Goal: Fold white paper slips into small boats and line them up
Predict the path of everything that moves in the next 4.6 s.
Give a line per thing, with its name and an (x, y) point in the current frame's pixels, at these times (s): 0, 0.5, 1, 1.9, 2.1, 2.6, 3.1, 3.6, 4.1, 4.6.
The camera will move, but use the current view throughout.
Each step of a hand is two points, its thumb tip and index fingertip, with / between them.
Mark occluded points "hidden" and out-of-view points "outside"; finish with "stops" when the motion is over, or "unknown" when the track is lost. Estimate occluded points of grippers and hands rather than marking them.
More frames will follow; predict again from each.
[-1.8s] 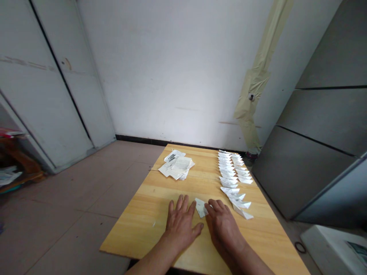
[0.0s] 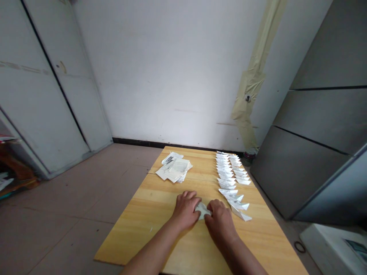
left hand: (197, 211)/(202, 202) (194, 204)/(196, 207) (199, 207)/(196, 213) (190, 209)/(190, 215) (190, 209)/(189, 214) (190, 209)/(189, 213) (189, 208)/(189, 211) (188, 209)/(189, 208) (197, 211)/(198, 213) (200, 217)/(199, 219)
right hand: (211, 214)/(209, 213) (212, 207)/(205, 209) (204, 210)/(205, 216) (208, 208)/(207, 215) (209, 208)/(208, 214) (210, 207)/(209, 213) stops

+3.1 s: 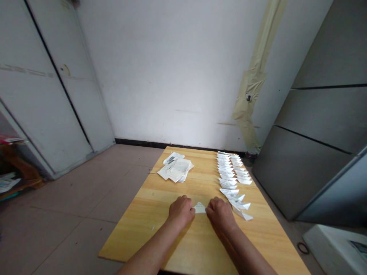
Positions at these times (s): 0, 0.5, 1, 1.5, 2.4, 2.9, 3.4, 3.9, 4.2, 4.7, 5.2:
left hand: (190, 208)/(190, 210) (189, 208)/(190, 207) (198, 210)/(199, 212) (201, 216)/(200, 218) (194, 220)/(198, 218) (198, 225)/(202, 216) (192, 229)/(194, 214) (201, 230)/(201, 210) (199, 233)/(198, 212) (196, 221)/(200, 212) (197, 213)/(200, 211)
right hand: (212, 207)/(210, 211) (213, 209)/(210, 210) (211, 207)/(208, 211) (212, 209)/(207, 212) (212, 222)/(207, 223) (206, 219)/(198, 215) (204, 219)/(198, 215) (203, 218)/(196, 213) (210, 221)/(203, 215) (211, 214)/(205, 211) (207, 212)/(204, 211)

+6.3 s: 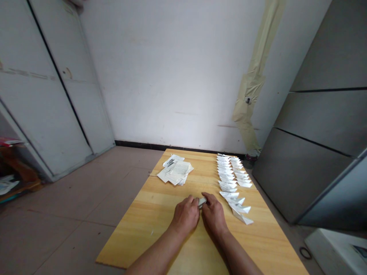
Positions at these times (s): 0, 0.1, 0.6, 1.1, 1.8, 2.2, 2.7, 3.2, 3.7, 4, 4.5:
partly folded white paper slip: (202, 202) (202, 200) (201, 194) (199, 197) (196, 204) stops
left hand: (195, 206)/(198, 206) (196, 206)/(199, 204) (195, 198)/(198, 191) (192, 202)/(199, 190) (196, 203)/(198, 195) (197, 203)/(198, 199) (198, 204)/(198, 200) (195, 204)/(198, 196) (196, 201)/(195, 192) (196, 204)/(193, 190) (199, 205)/(196, 191)
right hand: (206, 204)/(201, 193) (206, 203)/(201, 192) (202, 197)/(202, 190) (203, 201)/(201, 201) (203, 204)/(197, 203) (203, 205)/(197, 203) (203, 206)/(196, 206) (202, 205)/(195, 205) (202, 204)/(197, 203) (202, 202)/(200, 198) (200, 202)/(202, 198)

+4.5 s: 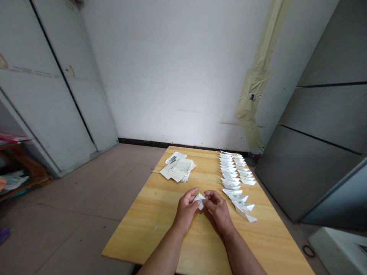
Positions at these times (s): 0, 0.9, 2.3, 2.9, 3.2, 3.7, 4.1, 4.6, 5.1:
left hand: (202, 202)/(199, 188) (205, 203)/(196, 184) (200, 199)/(196, 187) (201, 197)/(202, 197) (201, 198)/(203, 199) (201, 202)/(199, 201) (201, 204)/(200, 202) (201, 202)/(200, 205) (201, 203)/(203, 206)
right hand: (203, 199)/(205, 195) (204, 198)/(203, 200) (205, 206)/(201, 203) (205, 200)/(204, 202) (205, 198)/(205, 202) stops

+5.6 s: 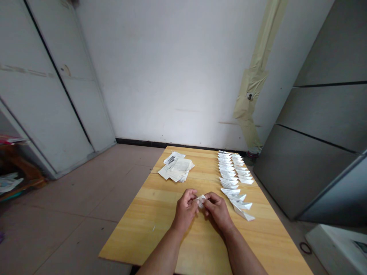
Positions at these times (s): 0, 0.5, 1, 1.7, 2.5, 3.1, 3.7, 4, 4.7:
partly folded white paper slip: (201, 201) (201, 203) (202, 205) (201, 201) (201, 202) (201, 201) (202, 212) stops
left hand: (200, 200)/(197, 195) (201, 200)/(199, 192) (201, 202)/(199, 192) (199, 201)/(199, 201) (198, 199)/(197, 202) (197, 199)/(197, 202) (194, 219)/(198, 224) (196, 221)/(199, 224) (194, 224)/(200, 224)
right hand: (202, 199)/(203, 203) (204, 199)/(205, 202) (203, 200)/(204, 203) (205, 199)/(206, 201) (205, 199)/(205, 201) (203, 199)/(204, 201) (208, 218)/(206, 225) (207, 229)/(204, 225) (207, 228)/(201, 215)

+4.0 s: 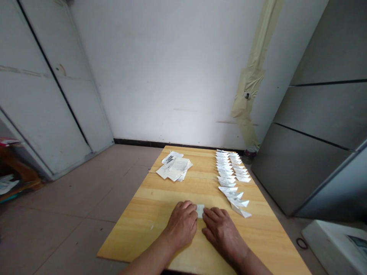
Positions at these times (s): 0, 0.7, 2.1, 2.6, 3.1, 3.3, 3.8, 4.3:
left hand: (194, 219)/(197, 222) (192, 222)/(198, 222) (191, 222)/(197, 219) (194, 213)/(199, 211) (194, 210)/(199, 213) (193, 209)/(195, 215) (190, 207)/(194, 213) (192, 205)/(193, 209)
right hand: (205, 226)/(202, 222) (205, 225)/(199, 213) (212, 218)/(205, 209) (208, 210)/(200, 209) (202, 209)/(201, 214) (203, 210)/(201, 215) (207, 208)/(205, 213) (206, 204)/(206, 209)

